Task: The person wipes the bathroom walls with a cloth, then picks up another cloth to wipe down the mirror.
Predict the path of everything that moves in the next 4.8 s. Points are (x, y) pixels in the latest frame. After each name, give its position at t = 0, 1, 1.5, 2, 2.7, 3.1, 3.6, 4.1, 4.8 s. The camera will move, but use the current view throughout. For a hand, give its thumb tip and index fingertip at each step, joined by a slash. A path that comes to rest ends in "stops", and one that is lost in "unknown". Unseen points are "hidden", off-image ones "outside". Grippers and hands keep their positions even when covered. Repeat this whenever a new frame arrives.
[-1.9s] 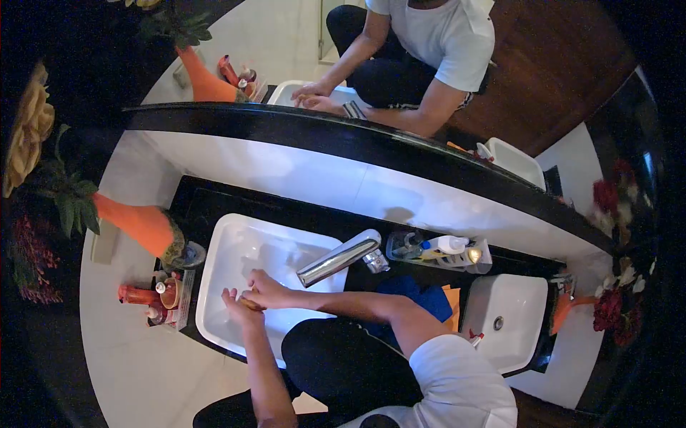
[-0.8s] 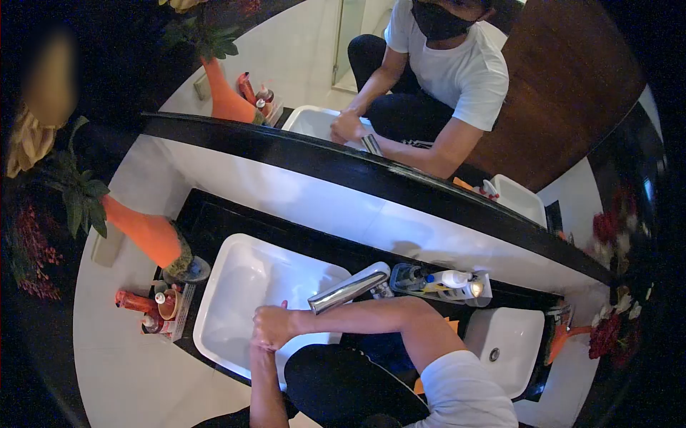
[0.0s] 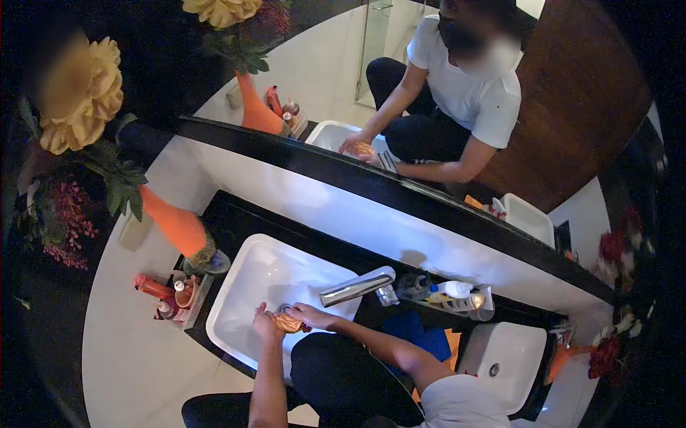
orange cleaning cloth: (287, 322) (278, 314) (279, 314) (278, 312) (279, 311) (252, 316) (259, 316) (258, 317) (269, 279)
left hand: (255, 308)/(263, 301) (253, 278)/(260, 276) (256, 277)/(261, 276) (255, 279)/(260, 276) (255, 272)/(258, 265) (238, 271)/(236, 258) (252, 274)/(250, 260) (249, 276)/(247, 262) (225, 254)/(238, 245)
right hand: (287, 311)/(288, 317) (433, 386)/(423, 395) (438, 382)/(435, 395) (441, 382)/(445, 394) (421, 391)/(420, 402) (405, 379)/(404, 390) (401, 374)/(398, 384) (399, 375)/(396, 383) (288, 290)/(300, 289)

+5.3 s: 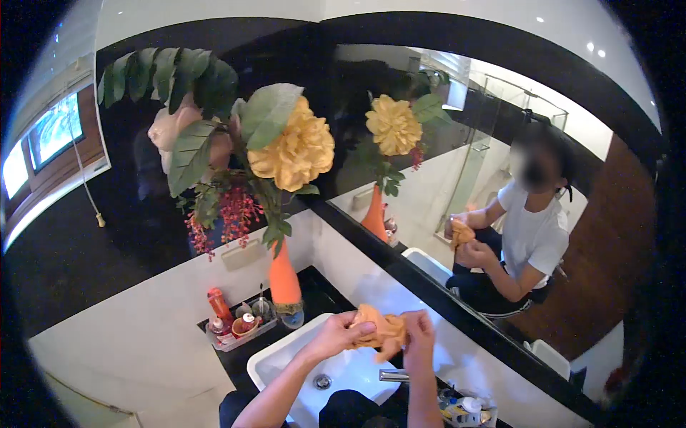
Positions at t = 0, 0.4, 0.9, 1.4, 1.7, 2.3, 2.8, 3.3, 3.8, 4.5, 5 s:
orange cleaning cloth: (379, 331) (373, 50) hidden hidden hidden hidden hidden hidden hidden hidden hidden
left hand: (373, 320)/(373, 323) (343, 85)/(355, 95) unknown
right hand: (409, 311)/(407, 320) outside/(468, 18) outside unknown

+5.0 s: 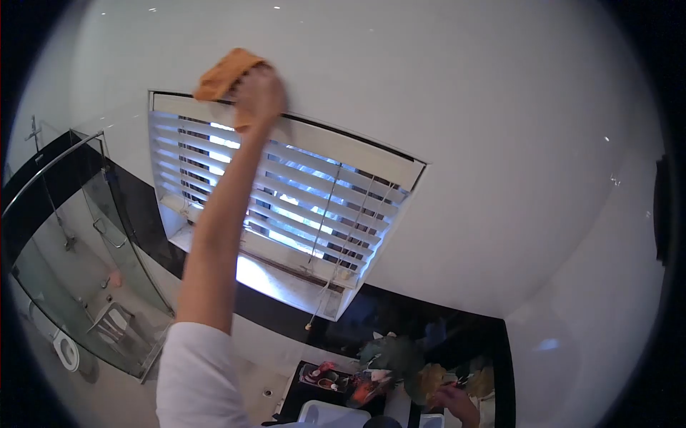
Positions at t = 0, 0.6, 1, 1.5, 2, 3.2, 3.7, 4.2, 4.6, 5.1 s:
orange cleaning cloth: (234, 79) (453, 349) (537, 166) (357, 4) (212, 43) hidden hidden (185, 154) (231, 90) (146, 81)
left hand: (276, 80)/(269, 77) (473, 337)/(472, 323) (317, 110)/(280, 60) (309, 109)/(265, 60) (304, 111)/(265, 66) unknown
right hand: (437, 395)/(434, 391) (495, 333)/(489, 314) (556, 134)/(553, 135) outside (184, 64)/(183, 50) unknown

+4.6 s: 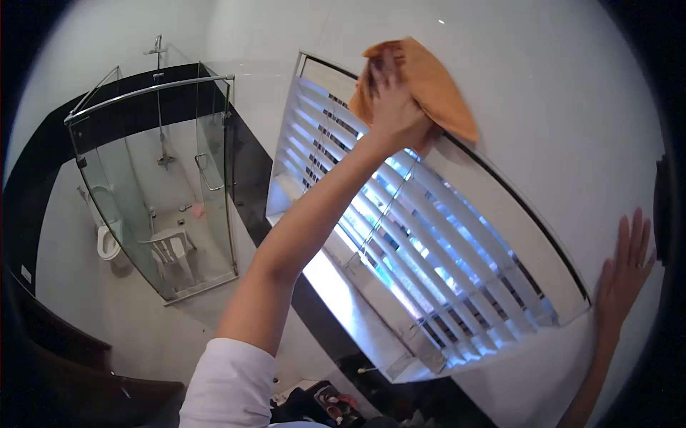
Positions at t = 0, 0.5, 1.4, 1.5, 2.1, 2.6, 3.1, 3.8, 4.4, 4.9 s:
orange cleaning cloth: (418, 91) (298, 38) (297, 41) (310, 49) (488, 15) (471, 96) (505, 115) (622, 286) hidden hidden
left hand: (434, 109)/(411, 62) (314, 26)/(307, 31) (318, 35)/(317, 32) (339, 55)/(336, 52) (483, 32)/(496, 4) (488, 147)/(487, 123) (511, 127)/(532, 104) (628, 291)/(638, 249) (532, 251)/(556, 211) (404, 260)/(419, 238)

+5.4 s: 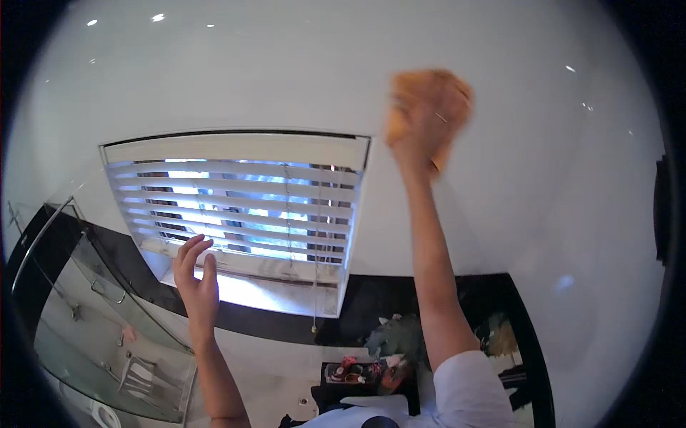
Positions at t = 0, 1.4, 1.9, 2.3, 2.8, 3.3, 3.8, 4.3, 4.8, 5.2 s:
orange cleaning cloth: (429, 112) (459, 257) (405, 228) (519, 186) (514, 106) (509, 61) (574, 85) (555, 210) (567, 95) outside
left hand: (210, 257)/(210, 244) (324, 238)/(332, 231) (364, 242)/(376, 233) (341, 252)/(354, 243) (369, 249)/(380, 242) (399, 245)/(415, 210) (400, 243)/(406, 204) stops
right hand: (404, 107)/(426, 81) (445, 261)/(449, 241) (391, 235)/(395, 209) (505, 169)/(533, 163) (500, 93)/(517, 71) (482, 52)/(489, 32) (560, 64)/(564, 50) (553, 200)/(569, 190) (553, 68)/(563, 58) outside

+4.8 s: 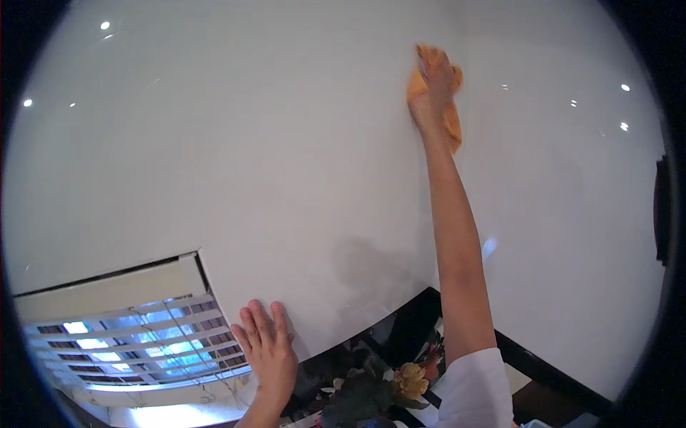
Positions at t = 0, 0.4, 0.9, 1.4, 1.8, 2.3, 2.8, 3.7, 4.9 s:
orange cleaning cloth: (436, 92) (255, 22) (305, 283) (271, 25) outside outside outside outside outside
left hand: (287, 338)/(274, 306) (286, 340)/(273, 304) (274, 363)/(256, 335) (269, 326)/(259, 286) (267, 327)/(256, 287) (263, 320)/(258, 285) (255, 320)/(251, 284) (264, 320)/(255, 285) (275, 323)/(260, 282)
right hand: (414, 66)/(426, 50) (217, 13)/outside (300, 303)/(263, 294) (213, 29)/outside outside outside unknown

